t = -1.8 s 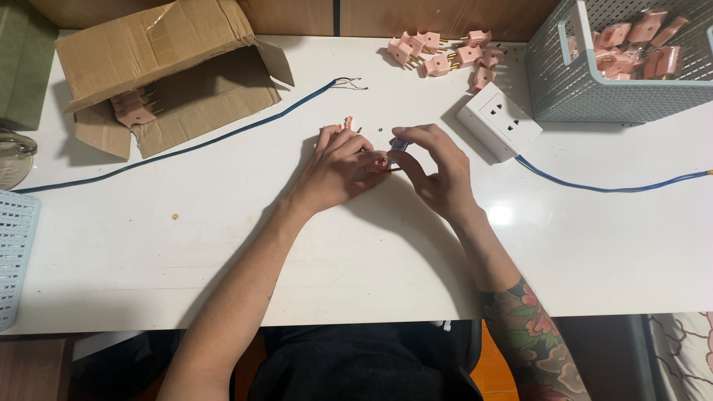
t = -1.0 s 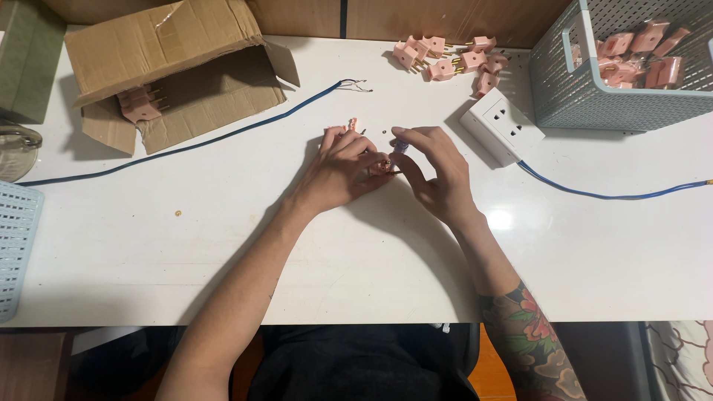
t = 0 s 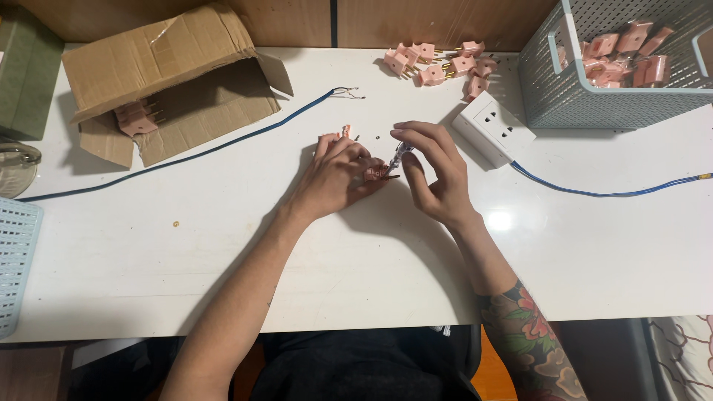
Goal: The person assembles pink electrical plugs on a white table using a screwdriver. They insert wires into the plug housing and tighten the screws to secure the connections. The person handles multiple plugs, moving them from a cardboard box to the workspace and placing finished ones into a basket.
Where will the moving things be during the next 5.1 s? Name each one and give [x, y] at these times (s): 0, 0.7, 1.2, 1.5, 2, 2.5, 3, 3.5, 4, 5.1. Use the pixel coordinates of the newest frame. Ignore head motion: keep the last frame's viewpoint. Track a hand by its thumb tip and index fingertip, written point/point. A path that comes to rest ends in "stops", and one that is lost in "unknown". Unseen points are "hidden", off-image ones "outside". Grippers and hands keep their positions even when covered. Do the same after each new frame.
clear-handled tester screwdriver: [398, 155] [395, 159] [399, 151] [441, 124] [417, 122] stops
small pink plug insert: [345, 130] [345, 130] [345, 130] [345, 130] [345, 130] [349, 137] [361, 133] [378, 144] [382, 150] [379, 169]
left hand: [388, 186]/[381, 167] [387, 185]/[381, 167] [390, 184]/[383, 165] [388, 188]/[376, 164] [353, 150]/[346, 137] [350, 146]/[352, 133] [363, 143]/[355, 128] [377, 148]/[377, 138] [378, 151]/[380, 132] [376, 184]/[377, 155]
right hand: [403, 152]/[394, 133] [395, 156]/[389, 141] [393, 155]/[392, 134] [453, 118]/[473, 111] [430, 133]/[429, 120] [422, 139]/[422, 120] [416, 131]/[419, 113] [386, 153]/[383, 141] [390, 150]/[390, 136] [389, 184]/[394, 167]

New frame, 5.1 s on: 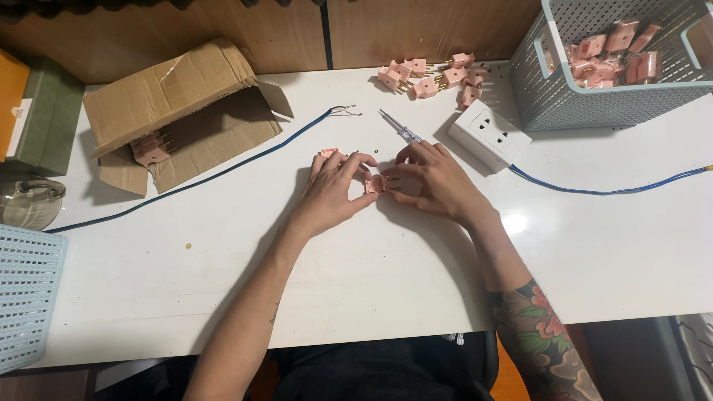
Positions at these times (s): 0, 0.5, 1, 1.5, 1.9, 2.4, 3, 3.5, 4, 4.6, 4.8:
left hand: [376, 197]/[374, 169] [371, 197]/[371, 166] [349, 159]/[349, 146] [376, 161]/[364, 152] [379, 166]/[368, 158] [381, 174]/[368, 150] [384, 194]/[383, 160] [381, 193]/[382, 164] [387, 194]/[383, 162] [386, 181]/[375, 158] [377, 166]/[371, 155]
right hand: [388, 196]/[391, 180] [386, 197]/[387, 176] [390, 176]/[393, 163] [389, 165]/[390, 158] [387, 166]/[388, 162] [395, 172]/[397, 166] [391, 186]/[395, 177] [390, 182]/[395, 177] [400, 171]/[401, 166] [390, 186]/[389, 177] [392, 183]/[393, 178]

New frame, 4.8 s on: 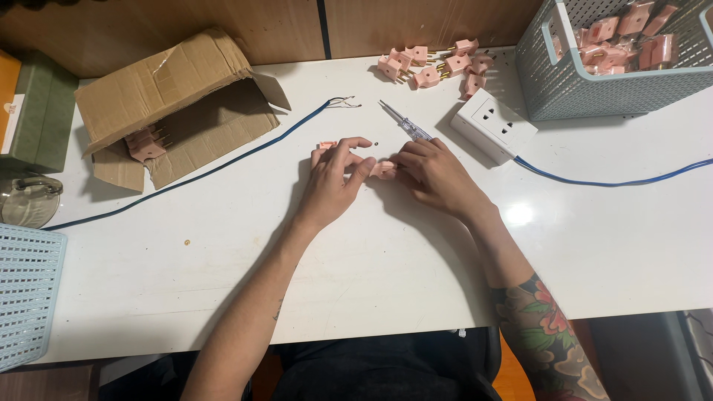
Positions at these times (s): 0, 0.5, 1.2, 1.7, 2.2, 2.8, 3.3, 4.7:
open pink plug body with brass pins: [383, 169] [369, 169] [359, 164] [374, 178] stops
left hand: [375, 160]/[370, 148] [382, 173]/[381, 154] [376, 176]/[369, 147] [389, 192]/[384, 159] [383, 167]/[384, 168] [377, 162]/[383, 168] [379, 189]/[377, 156] [385, 192]/[383, 165]
right hand: [392, 176]/[393, 172] [383, 179]/[376, 168] [394, 177]/[396, 168] [399, 162]/[403, 157] [389, 165]/[392, 161] [388, 162]/[386, 158] [388, 171]/[389, 165] [422, 154]/[434, 136]

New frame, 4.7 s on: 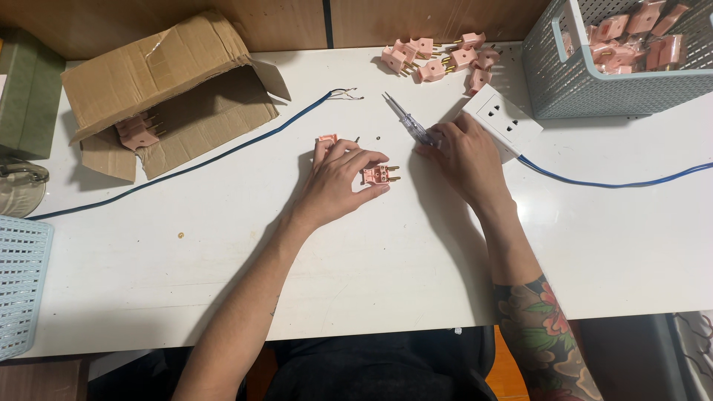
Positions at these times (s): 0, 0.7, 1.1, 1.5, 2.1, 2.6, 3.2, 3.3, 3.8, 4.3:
clear-handled tester screwdriver: [409, 121] [413, 136] [406, 147] [404, 148] [401, 151] [395, 158] stops
right hand: [425, 150]/[437, 132] [417, 136]/[418, 111] [409, 145]/[408, 121] [406, 147]/[406, 123] [399, 154]/[405, 129] [399, 154]/[389, 144] [391, 151]/[393, 136] [393, 153]/[391, 136] [400, 150]/[385, 137] [405, 148]/[390, 131]

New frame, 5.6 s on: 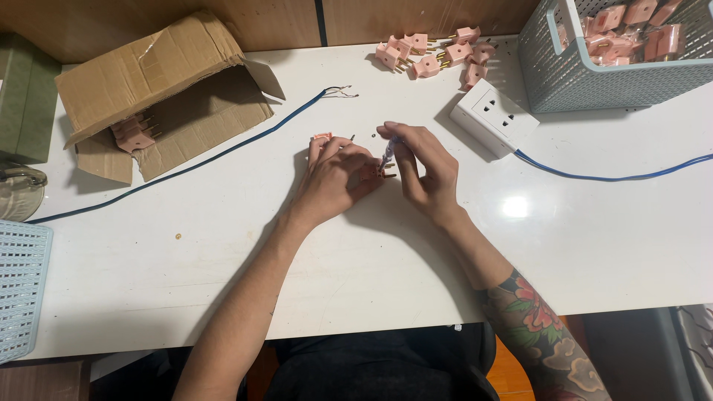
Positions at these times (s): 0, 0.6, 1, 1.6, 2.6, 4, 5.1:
clear-handled tester screwdriver: [389, 153] [394, 146] [390, 146] [397, 144] [392, 148] [393, 151] [429, 128]
left hand: [381, 184]/[377, 168] [384, 182]/[379, 167] [382, 183]/[378, 167] [384, 183]/[376, 169] [380, 185]/[376, 173] [383, 182]/[376, 171] [331, 156]/[324, 118]
right hand: [400, 144]/[387, 124] [395, 138]/[395, 113] [389, 144]/[385, 118] [382, 148]/[389, 115] [384, 153]/[389, 123] [392, 151]/[385, 121] [438, 120]/[455, 90]

